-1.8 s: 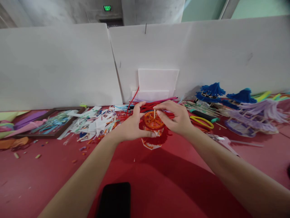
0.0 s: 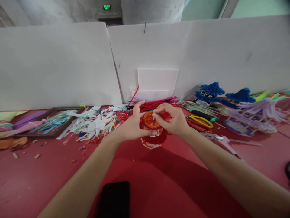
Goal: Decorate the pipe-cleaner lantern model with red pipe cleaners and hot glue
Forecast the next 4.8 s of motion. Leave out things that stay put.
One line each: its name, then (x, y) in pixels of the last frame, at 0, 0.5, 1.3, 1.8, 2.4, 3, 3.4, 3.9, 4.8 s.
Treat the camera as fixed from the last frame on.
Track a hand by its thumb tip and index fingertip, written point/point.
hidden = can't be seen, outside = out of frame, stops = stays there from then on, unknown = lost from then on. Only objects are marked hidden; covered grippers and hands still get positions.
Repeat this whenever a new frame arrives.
left hand: (156, 134)/(146, 102) (155, 134)/(145, 101) (157, 133)/(144, 101) (158, 134)/(145, 101) (139, 118)/(135, 111) (134, 162)/(134, 158) (134, 159)/(134, 160) (131, 151)/(127, 148) (135, 151)/(131, 147)
right hand: (156, 114)/(156, 115) (156, 115)/(156, 115) (160, 111)/(154, 111) (164, 108)/(153, 109) (192, 90)/(178, 99) (184, 143)/(177, 158) (189, 166)/(183, 183) (180, 160)/(176, 174) (178, 160)/(176, 175)

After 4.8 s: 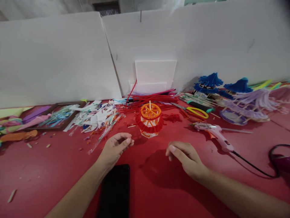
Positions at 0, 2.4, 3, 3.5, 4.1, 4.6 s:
orange and red pipe-cleaner lantern model: (150, 118) hidden (132, 124) stops
right hand: (170, 145)/(168, 158) (182, 107)/(179, 109) (145, 107)/(144, 104) unknown

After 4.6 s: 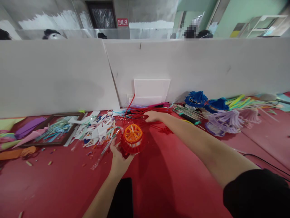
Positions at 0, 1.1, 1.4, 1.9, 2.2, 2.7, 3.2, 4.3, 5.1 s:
bunch of red pipe cleaners: hidden hidden hidden hidden (152, 111) (158, 90) (168, 112) (151, 170) (158, 186)
left hand: (133, 150)/(117, 138) (134, 150)/(117, 138) (134, 150)/(117, 138) (134, 150)/(117, 138) (134, 150)/(117, 138) (134, 150)/(118, 138) (145, 163)/(121, 147) (151, 145)/(153, 150) (163, 162)/(164, 165)
right hand: (144, 122)/(143, 119) (146, 123)/(145, 120) (146, 120)/(145, 117) (145, 123)/(145, 120) (146, 118)/(146, 115) (152, 91)/(153, 90) (163, 101)/(164, 105) (151, 181)/(151, 179) (158, 159)/(158, 158)

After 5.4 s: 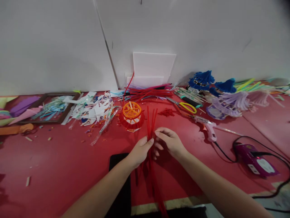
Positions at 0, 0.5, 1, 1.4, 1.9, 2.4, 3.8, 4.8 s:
bunch of red pipe cleaners: (151, 159) (152, 153) (180, 144) (179, 132) (180, 131) (187, 128) (178, 155) (177, 157)
a few spare red pipe cleaners: hidden hidden (146, 169) (147, 167) (188, 182) (146, 158) (150, 161) (156, 73)
left hand: (157, 139)/(159, 141) (159, 139)/(161, 145) (157, 137)/(156, 143) (152, 135)/(153, 138) (183, 186)/(182, 182) (162, 136)/(157, 139) (151, 131)/(153, 133) (156, 136)/(157, 138)
right hand: (157, 132)/(157, 133) (162, 128)/(163, 132) (181, 115)/(181, 117) (183, 115)/(184, 115) (183, 114)/(186, 117) (192, 110)/(183, 115) (168, 136)/(170, 137) (152, 76)/(152, 76)

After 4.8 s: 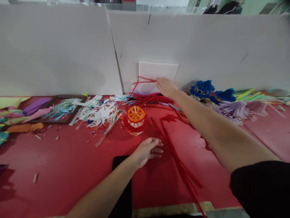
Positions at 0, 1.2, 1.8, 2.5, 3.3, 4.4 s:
bunch of red pipe cleaners: (178, 162) (171, 167) (172, 171) (168, 170) (171, 171) (171, 171)
left hand: (158, 141)/(159, 143) (161, 141)/(159, 138) (167, 150)/(164, 150) (168, 153)/(164, 156) (163, 144)/(162, 147) (156, 138)/(156, 136)
right hand: (155, 84)/(155, 84) (167, 157)/(167, 160) (157, 135)/(158, 137) (156, 135)/(150, 128) (158, 134)/(155, 131) (157, 138)/(154, 136)

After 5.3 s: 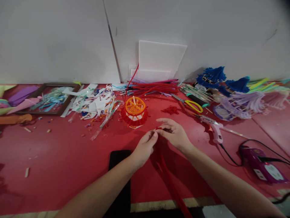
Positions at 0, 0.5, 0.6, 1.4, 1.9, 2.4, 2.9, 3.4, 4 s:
orange and red pipe-cleaner lantern model: (135, 111) (135, 111) (135, 111) (135, 111) (135, 111) (135, 111) (134, 112) (148, 124) (150, 133)
bunch of red pipe cleaners: (166, 173) (163, 175) (163, 175) (162, 175) (160, 175) (156, 175) (111, 138) (113, 157) (122, 155)
left hand: (158, 131)/(160, 130) (161, 133)/(163, 143) (161, 133)/(163, 144) (159, 133)/(162, 144) (163, 135)/(164, 144) (162, 137)/(161, 148) (111, 101)/(113, 101) (134, 118)/(134, 124) (147, 120)/(147, 118)
right hand: (156, 131)/(156, 122) (158, 130)/(157, 122) (158, 130)/(157, 122) (158, 132)/(155, 126) (161, 131)/(156, 127) (159, 133)/(157, 132) (145, 106)/(145, 101) (156, 111)/(153, 112) (153, 123)/(150, 123)

